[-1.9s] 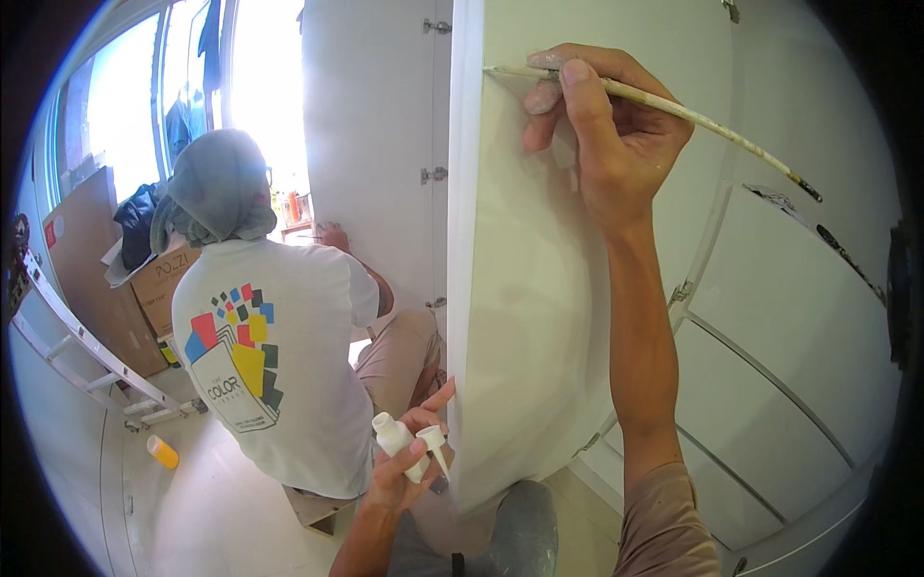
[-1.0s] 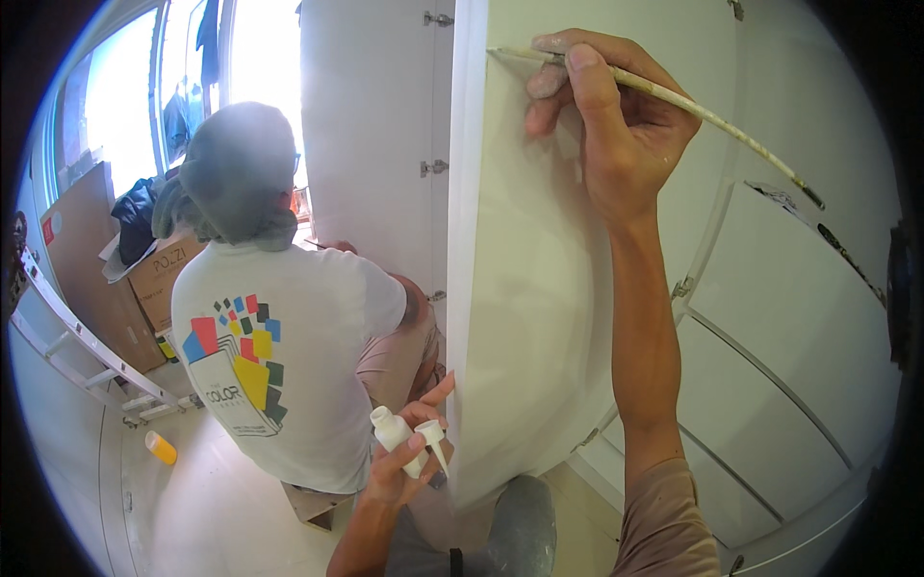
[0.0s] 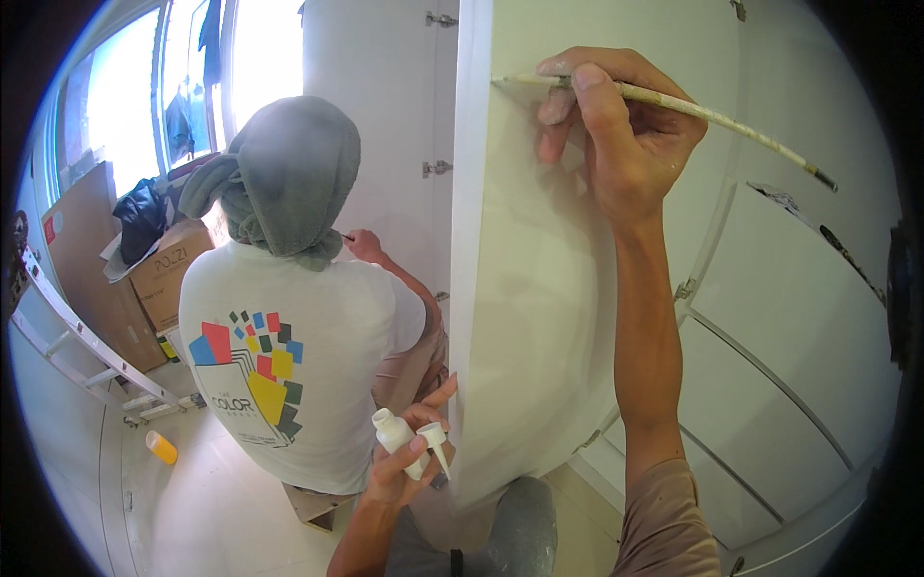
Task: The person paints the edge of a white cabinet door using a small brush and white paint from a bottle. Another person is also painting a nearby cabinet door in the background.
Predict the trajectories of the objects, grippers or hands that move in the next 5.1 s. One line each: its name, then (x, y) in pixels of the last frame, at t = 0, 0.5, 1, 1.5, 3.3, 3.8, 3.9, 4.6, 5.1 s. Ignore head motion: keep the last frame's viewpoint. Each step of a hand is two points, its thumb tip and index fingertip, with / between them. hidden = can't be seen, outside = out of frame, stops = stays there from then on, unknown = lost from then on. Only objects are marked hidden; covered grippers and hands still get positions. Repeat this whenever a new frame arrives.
thin paintbrush: (664, 101) (667, 112) (698, 49) (665, 32) (751, 179) (768, 221) (776, 222) (793, 210) (756, 162)
small white paint bottle with nozzle cap: (400, 441) (402, 443) (403, 440) (406, 422) (406, 491) (382, 512) (381, 509) (385, 509) (431, 474)
left hand: (417, 444)/(440, 426) (419, 445)/(442, 428) (421, 439)/(444, 425) (423, 422)/(444, 407) (422, 493)/(442, 477) (398, 513)/(421, 500) (398, 514)/(421, 501) (401, 514)/(425, 498) (452, 471)/(468, 457)
right hand: (577, 67)/(544, 67) (581, 79)/(548, 79) (609, 4)/outside outside (653, 102)/(612, 82) (642, 111)/(586, 85) (649, 112)/(592, 85) (660, 107)/(596, 85) (689, 102)/(660, 84)

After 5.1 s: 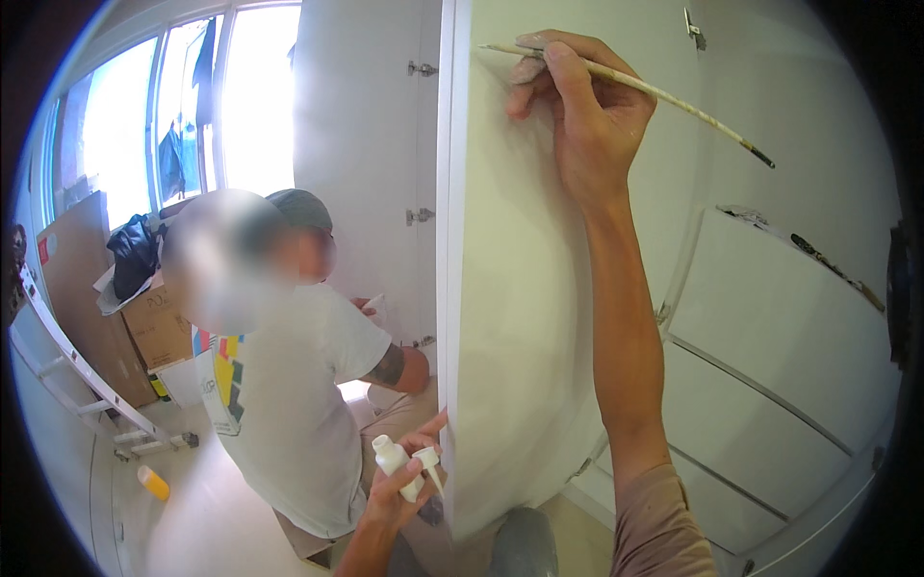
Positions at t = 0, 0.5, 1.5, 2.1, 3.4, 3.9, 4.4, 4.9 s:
thin paintbrush: (632, 82) outside outside outside (627, 2) (623, 6) (605, 13) (586, 8)
small white paint bottle with nozzle cap: (397, 466) (352, 499) (340, 497) (342, 492) (336, 518) (332, 521) (334, 518) (346, 492)
left hand: (418, 461)/(436, 449) (372, 499)/(392, 488) (359, 495)/(383, 481) (362, 491)/(384, 478) (353, 517)/(373, 506) (349, 521)/(371, 511) (351, 518)/(373, 508) (362, 491)/(384, 479)
right hand: (555, 52)/(528, 46) outside outside outside outside outside outside/(393, 8) outside/(426, 6)

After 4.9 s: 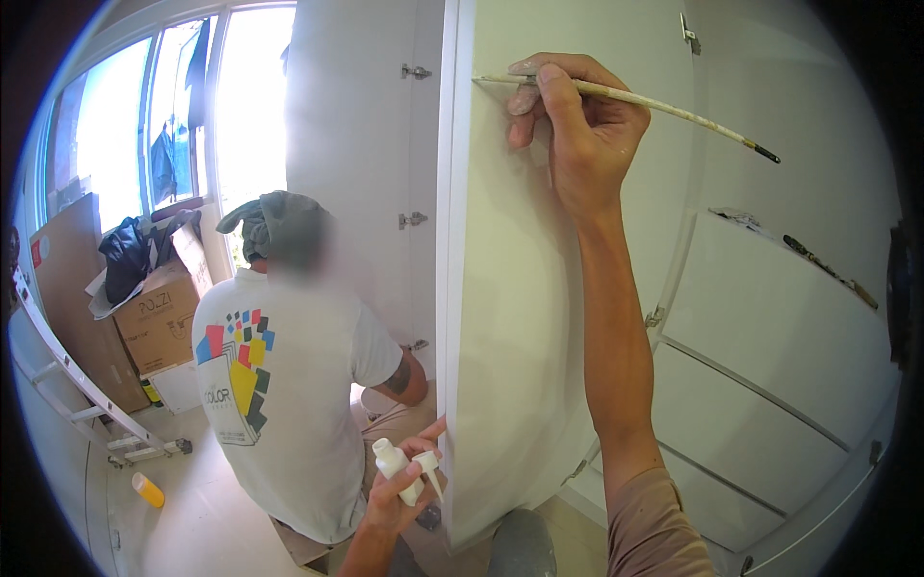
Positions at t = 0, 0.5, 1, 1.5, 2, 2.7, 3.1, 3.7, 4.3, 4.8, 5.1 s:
thin paintbrush: (631, 97) (605, 86) (619, 121) (597, 113) (595, 132) (597, 142) (601, 144) (593, 158) stops
small white paint bottle with nozzle cap: (397, 470) (419, 418) (396, 469) (412, 428) (421, 408) (426, 411) (430, 408) (425, 414) stops
left hand: (413, 467)/(430, 456) (435, 413)/(449, 403) (412, 464)/(428, 454) (429, 424)/(445, 416) (436, 404)/(452, 396) (439, 407)/(455, 399) (443, 405)/(456, 399) (437, 410)/(453, 403) stops
right hand: (541, 67)/(520, 72) (541, 66)/(526, 69) (539, 91)/(517, 95) (537, 94)/(521, 97) (536, 109)/(522, 111) (539, 124)/(527, 129) (544, 129)/(530, 133) (539, 134)/(526, 136) (540, 132)/(526, 133) (542, 140)/(520, 139) (543, 142)/(522, 141)

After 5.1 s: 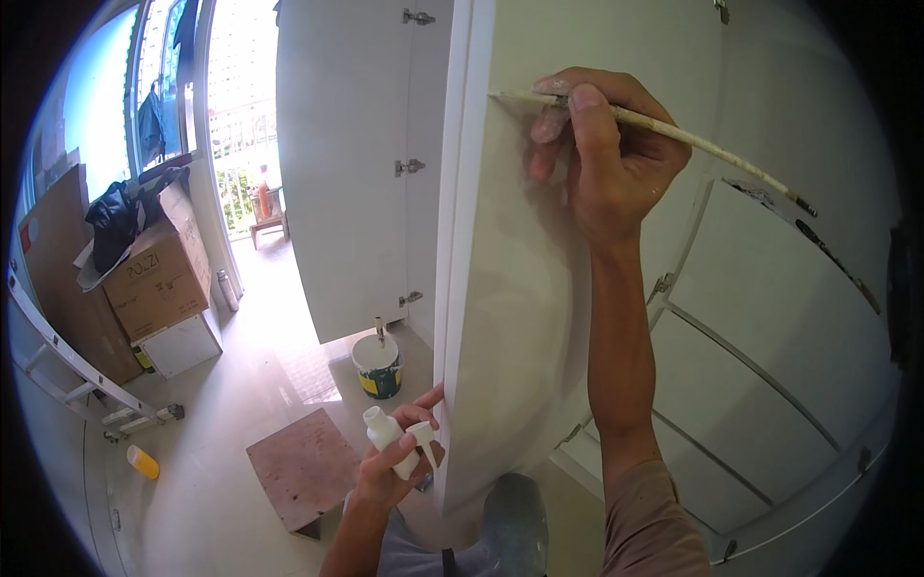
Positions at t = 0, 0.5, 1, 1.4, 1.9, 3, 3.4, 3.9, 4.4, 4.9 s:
thin paintbrush: (660, 127) (659, 138) (663, 141) (618, 196) (641, 243) (662, 147) (662, 154) (663, 161) (659, 163) (656, 177)
right hand: (579, 86)/(542, 81) (571, 94)/(551, 84) (570, 97)/(550, 89) (588, 102)/(550, 57) (611, 164)/(574, 106) (572, 109)/(537, 100) (569, 118)/(537, 113) (574, 118)/(536, 105) (557, 131)/(543, 131) (555, 145)/(539, 156)

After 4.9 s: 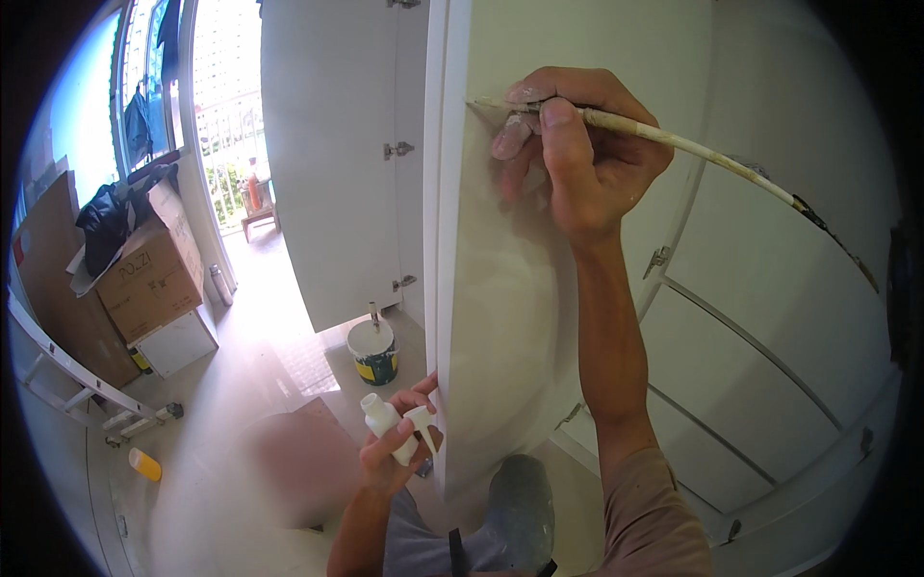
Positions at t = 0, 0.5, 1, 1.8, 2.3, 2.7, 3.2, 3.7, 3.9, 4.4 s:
thin paintbrush: (653, 133) (654, 143) (538, 200) (532, 221) (532, 176) (524, 202) (643, 218) (631, 187) stops
right hand: (546, 102)/(529, 113) (547, 113)/(527, 112) (490, 115)/(482, 98) (488, 146)/(487, 122) (494, 86)/(488, 68) (491, 124)/(488, 98) (552, 158)/(529, 133) (528, 143)/(505, 143) stops

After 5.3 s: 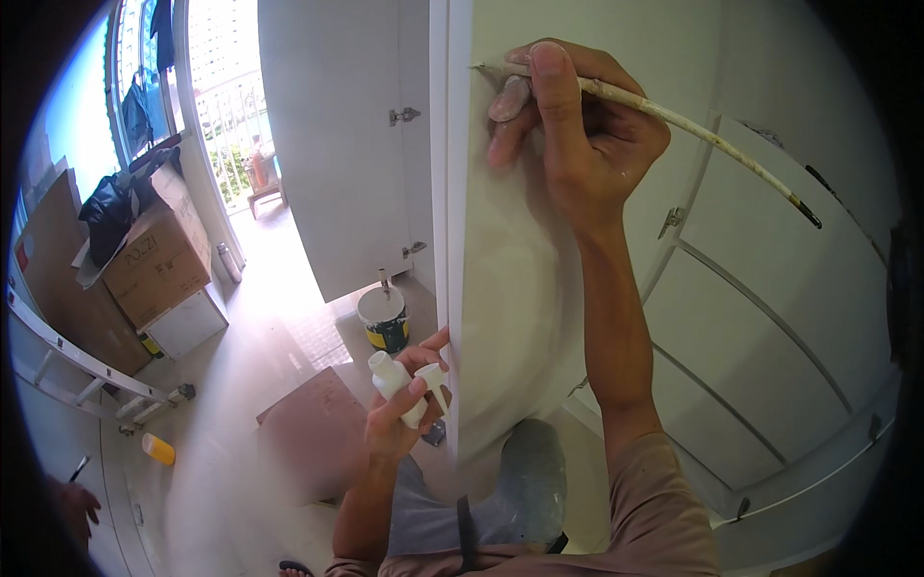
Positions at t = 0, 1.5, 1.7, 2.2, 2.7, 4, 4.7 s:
thin paintbrush: (654, 110) (667, 91) (655, 126) (539, 362) (509, 387) (665, 143) (680, 200)
small white paint bottle with nozzle cap: (397, 387) (398, 377) (399, 375) (394, 386) (404, 393) (406, 421) (404, 439)
left hand: (417, 382)/(436, 369) (418, 375)/(435, 353) (414, 372)/(438, 354) (427, 390)/(441, 361) (454, 396)/(454, 380) (442, 422)/(446, 405) (439, 438)/(441, 422)
right hand: (538, 57)/(519, 67) (539, 60)/(518, 80) (561, 83)/(542, 75) (485, 367)/(478, 344) (462, 384)/(455, 368) (591, 107)/(568, 95) (560, 155)/(538, 144)

